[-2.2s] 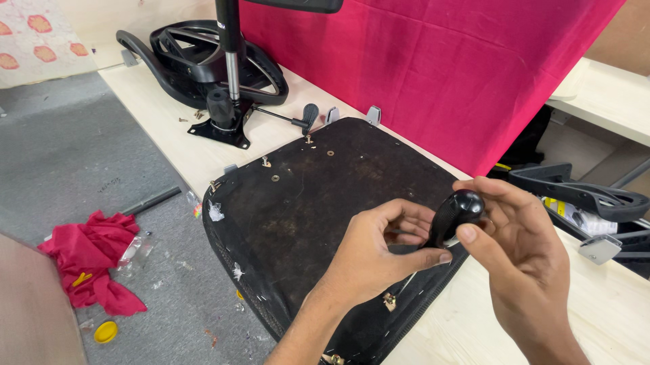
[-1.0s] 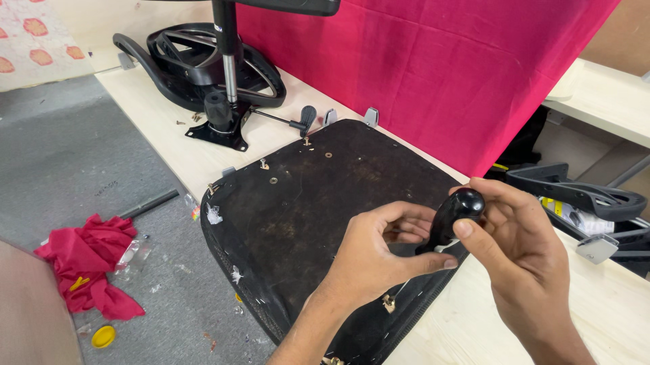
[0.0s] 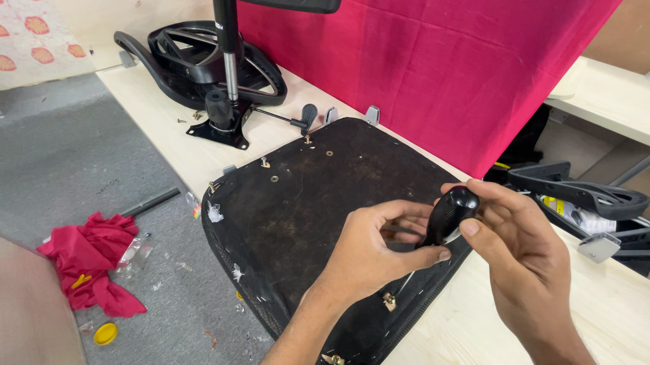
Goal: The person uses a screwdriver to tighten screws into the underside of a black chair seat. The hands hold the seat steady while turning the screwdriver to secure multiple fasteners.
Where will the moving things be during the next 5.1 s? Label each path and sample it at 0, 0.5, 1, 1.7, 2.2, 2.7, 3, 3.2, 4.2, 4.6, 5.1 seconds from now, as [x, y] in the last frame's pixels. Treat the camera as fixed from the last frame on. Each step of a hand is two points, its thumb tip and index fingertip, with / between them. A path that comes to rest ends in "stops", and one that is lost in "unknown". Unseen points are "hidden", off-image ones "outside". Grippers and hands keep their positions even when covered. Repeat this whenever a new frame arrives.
right hand: [471, 226]/[473, 187] [457, 225]/[465, 185] [467, 229]/[476, 176] [468, 230]/[475, 185] [474, 228]/[472, 187] [449, 230]/[464, 183] [470, 223]/[472, 182] [460, 229]/[472, 176] [459, 224]/[472, 183] [459, 226]/[470, 185] [462, 231]/[477, 185]

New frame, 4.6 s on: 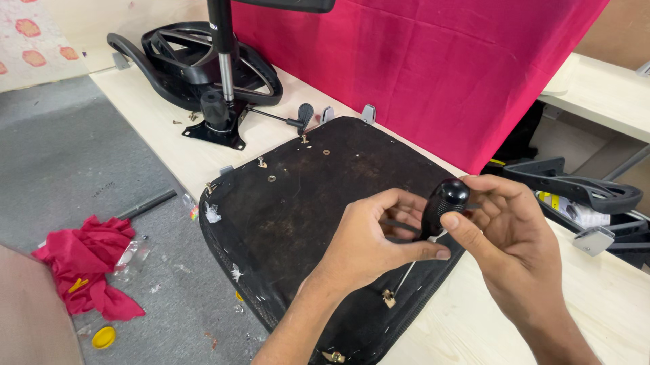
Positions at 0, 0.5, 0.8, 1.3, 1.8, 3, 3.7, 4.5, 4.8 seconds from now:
black-handled screwdriver: [436, 214] [437, 216] [445, 218] [449, 222] [443, 219] [447, 221] [446, 224] [450, 226] [452, 227]
left hand: [442, 253]/[430, 216] [445, 254]/[435, 217] [449, 258]/[438, 221] [450, 258]/[440, 222] [447, 253]/[441, 218] [448, 254]/[442, 217] [451, 261]/[444, 220] [447, 260]/[445, 228] [451, 268]/[447, 225]
right hand: [453, 218]/[463, 177] [455, 223]/[469, 177] [474, 220]/[477, 173] [471, 220]/[480, 179] [470, 225]/[477, 183] [474, 224]/[479, 183] [480, 231]/[477, 187] [470, 235]/[484, 190] [467, 233]/[482, 189]

